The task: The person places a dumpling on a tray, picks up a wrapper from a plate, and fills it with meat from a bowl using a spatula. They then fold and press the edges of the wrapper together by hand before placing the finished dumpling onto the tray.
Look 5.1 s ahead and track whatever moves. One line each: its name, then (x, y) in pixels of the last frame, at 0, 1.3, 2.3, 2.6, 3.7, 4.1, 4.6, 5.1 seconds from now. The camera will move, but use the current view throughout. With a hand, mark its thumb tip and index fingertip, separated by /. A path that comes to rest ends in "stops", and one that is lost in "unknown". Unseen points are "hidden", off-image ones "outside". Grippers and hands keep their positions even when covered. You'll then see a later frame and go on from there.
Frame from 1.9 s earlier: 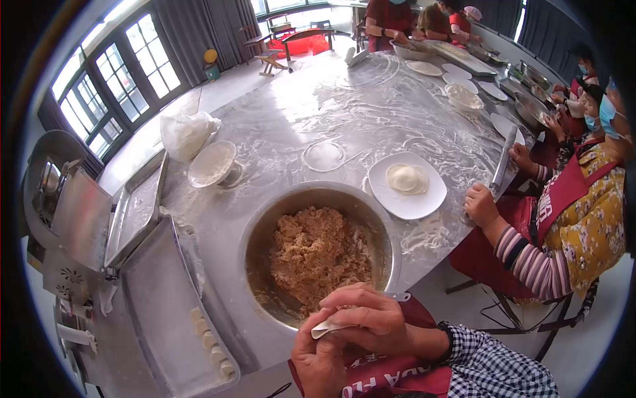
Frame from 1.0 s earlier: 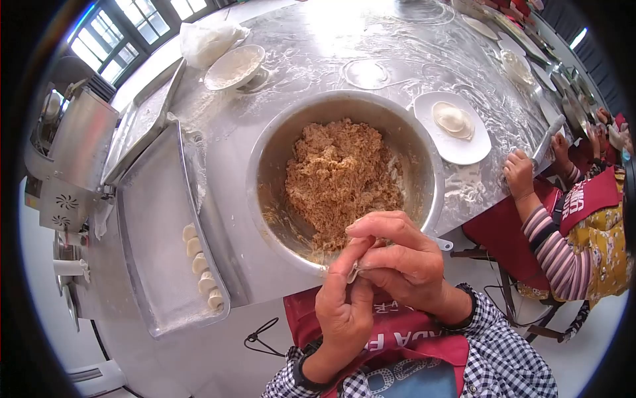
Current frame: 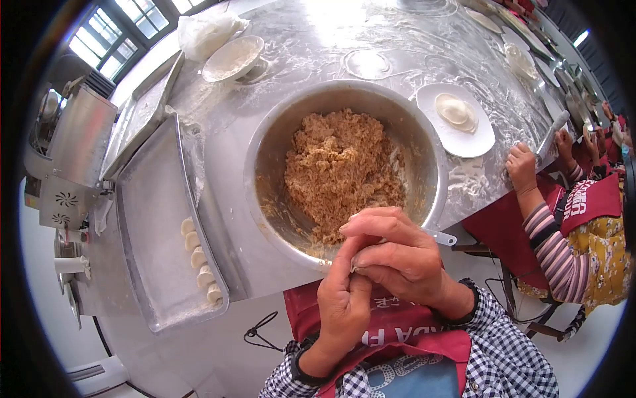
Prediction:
folded white dumpling: (355, 268) (377, 278) (365, 276) stops
left hand: (361, 266)/(357, 232) (341, 262)/(371, 248) (343, 265)/(375, 247) (343, 262)/(369, 244) (343, 262)/(364, 241) (344, 257)/(364, 234) (328, 254)/(357, 232) (330, 253)/(357, 234)
right hand: (363, 269)/(366, 258) (370, 279)/(376, 267) (367, 286)/(366, 275) (369, 288)/(366, 274) (369, 278)/(374, 264) (369, 281)/(371, 265) (363, 282)/(356, 252) (365, 295)/(357, 248)

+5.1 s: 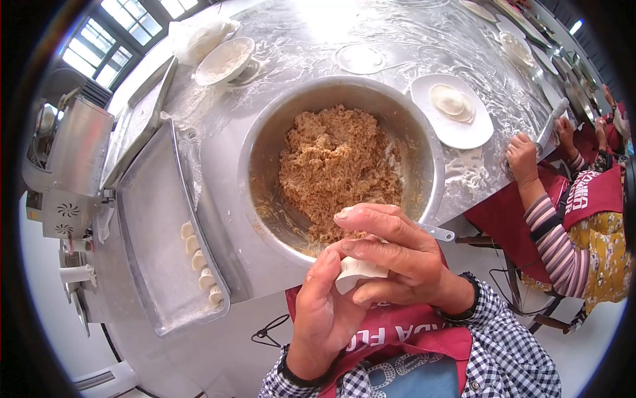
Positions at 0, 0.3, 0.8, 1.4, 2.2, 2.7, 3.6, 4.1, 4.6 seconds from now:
folded white dumpling: (360, 272) (350, 279) (350, 279) (355, 272) (370, 269) (369, 282) (375, 280) (378, 275) (382, 280)
left hand: (323, 253)/(350, 233) (330, 256)/(357, 235) (330, 255)/(357, 244) (325, 254)/(359, 245) (329, 256)/(377, 238) (337, 262)/(379, 236) (344, 262)/(382, 242) (346, 265)/(382, 247) (343, 267)/(381, 245)
right hand: (357, 296)/(348, 248) (356, 298)/(347, 263) (353, 291)/(352, 260) (353, 290)/(349, 267) (366, 289)/(369, 276) (367, 292)/(368, 275) (371, 280)/(375, 269) (369, 282)/(374, 271) (367, 293)/(360, 269)

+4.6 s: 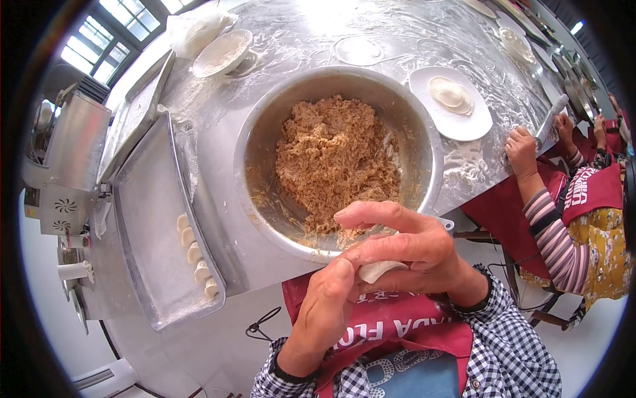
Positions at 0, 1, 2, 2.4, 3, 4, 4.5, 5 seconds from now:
folded white dumpling: (380, 270) (359, 263) (358, 259) (353, 258) (258, 278) (166, 208) (170, 209) (177, 203)
left hand: (340, 255)/(379, 234) (328, 240)/(368, 223) (310, 238)/(360, 220) (306, 239)/(354, 219) (262, 275)/(271, 239) (177, 202)/(179, 194) (179, 204)/(181, 193) (171, 208)/(168, 193)
right hand: (364, 283)/(357, 258) (364, 275)/(363, 259) (353, 265)/(352, 233) (346, 272)/(345, 233) (374, 289)/(384, 241) (432, 226)/(426, 210) (433, 220)/(428, 208) (482, 177)/(483, 165)

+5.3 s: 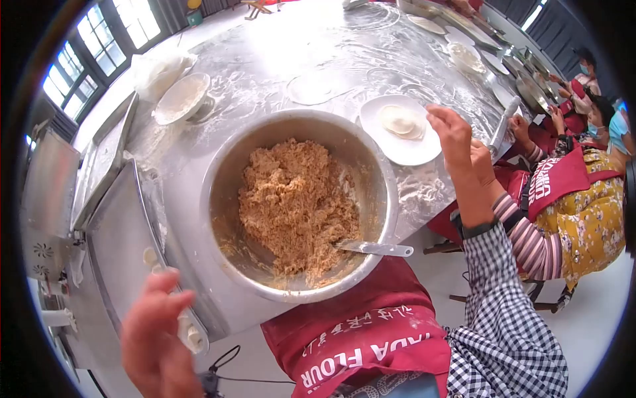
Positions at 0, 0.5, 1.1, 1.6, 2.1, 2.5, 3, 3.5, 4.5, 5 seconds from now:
round dough wrapper: (400, 121) (397, 119) (397, 117) (398, 119) (397, 118) (400, 112) (393, 154) (319, 275) (280, 311) (280, 328)
flat metal spatula: (375, 248) (375, 248) (375, 248) (375, 248) (375, 248) (375, 248) (375, 248) (375, 248) (366, 241) (359, 229)
left hand: (169, 332)/(155, 285) outside/(503, 378) (378, 322)/(392, 244) (312, 297)/(325, 279) (303, 290)/(314, 279) (309, 288)/(318, 275) (315, 283)/(325, 260) (299, 273)/(310, 250) (272, 309)/(267, 289) (268, 323)/(265, 307)
right hand: (430, 117)/(428, 110) (410, 112)/(410, 110) (411, 113)/(410, 110) (404, 108)/(407, 104) (405, 107)/(405, 104) (409, 99)/(410, 100) (411, 133)/(396, 122) (367, 252)/(356, 227) (373, 251)/(369, 240) (365, 235)/(362, 225)

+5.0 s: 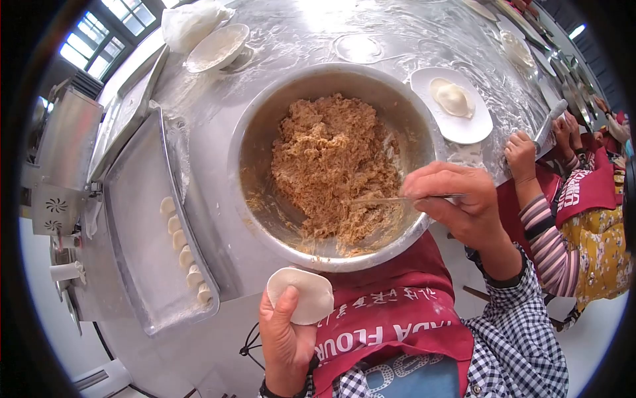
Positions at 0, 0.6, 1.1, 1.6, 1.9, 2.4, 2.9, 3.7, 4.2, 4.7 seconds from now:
round dough wrapper: (300, 296) (297, 295) (290, 284) (311, 270) (305, 269) (278, 287) (279, 288) (289, 289) (306, 286) (314, 289)
flat metal spatula: (402, 199) (383, 215) (383, 198) (357, 255) (354, 274) (354, 224) (367, 230) (367, 230) (368, 234) (368, 272)
left hand: (290, 290)/(289, 271) (280, 289)/(284, 271) (256, 278)/(274, 256) (272, 264)/(302, 239) (269, 262)/(300, 238) (246, 281)/(260, 262) (248, 282)/(261, 261) (265, 283)/(278, 266) (282, 276)/(298, 256) (287, 275)/(308, 254)
right hand: (415, 207)/(413, 195) (387, 217)/(386, 209) (408, 164)/(399, 165) (420, 271)/(411, 264) (415, 299)/(407, 293) (379, 231)/(375, 223) (402, 211)/(395, 206) (398, 220)/(391, 214) (411, 225)/(405, 217) (413, 277)/(411, 267)

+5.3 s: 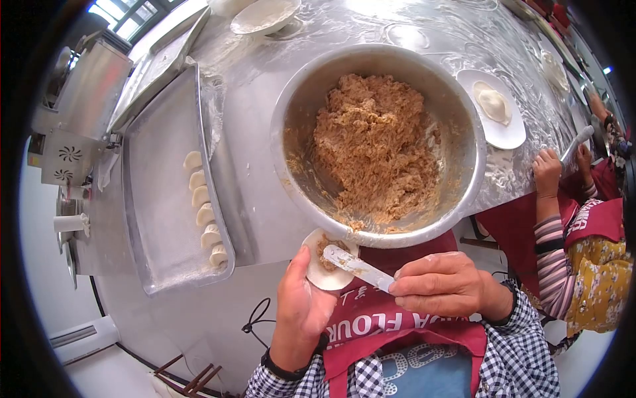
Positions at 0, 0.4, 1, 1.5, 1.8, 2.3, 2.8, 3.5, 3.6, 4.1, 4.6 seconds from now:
round dough wrapper: (330, 260) (328, 259) (339, 262) (336, 262) (341, 263) (340, 265) (337, 266) (343, 264) (343, 265) (339, 268) (353, 276)
flat metal spatula: (362, 270) (362, 277) (397, 251) (395, 261) (403, 233) (378, 266) (371, 273) (390, 250) (391, 259) (386, 280) (391, 272)
left hand: (305, 247)/(330, 229) (299, 245)/(323, 228) (316, 246)/(337, 230) (312, 247)/(334, 231) (316, 246)/(338, 230) (317, 249)/(340, 234) (308, 252)/(334, 236) (315, 247)/(341, 234) (316, 247)/(343, 234) (311, 251)/(337, 238) (328, 256)/(357, 249)
right hand: (415, 303)/(407, 296) (416, 307)/(409, 299) (443, 265)/(447, 256) (444, 282)/(443, 277) (449, 243)/(451, 237) (438, 289)/(437, 280) (426, 298)/(426, 292) (442, 279)/(445, 272) (442, 284)/(444, 278) (443, 297)/(440, 291) (442, 261)/(439, 250)

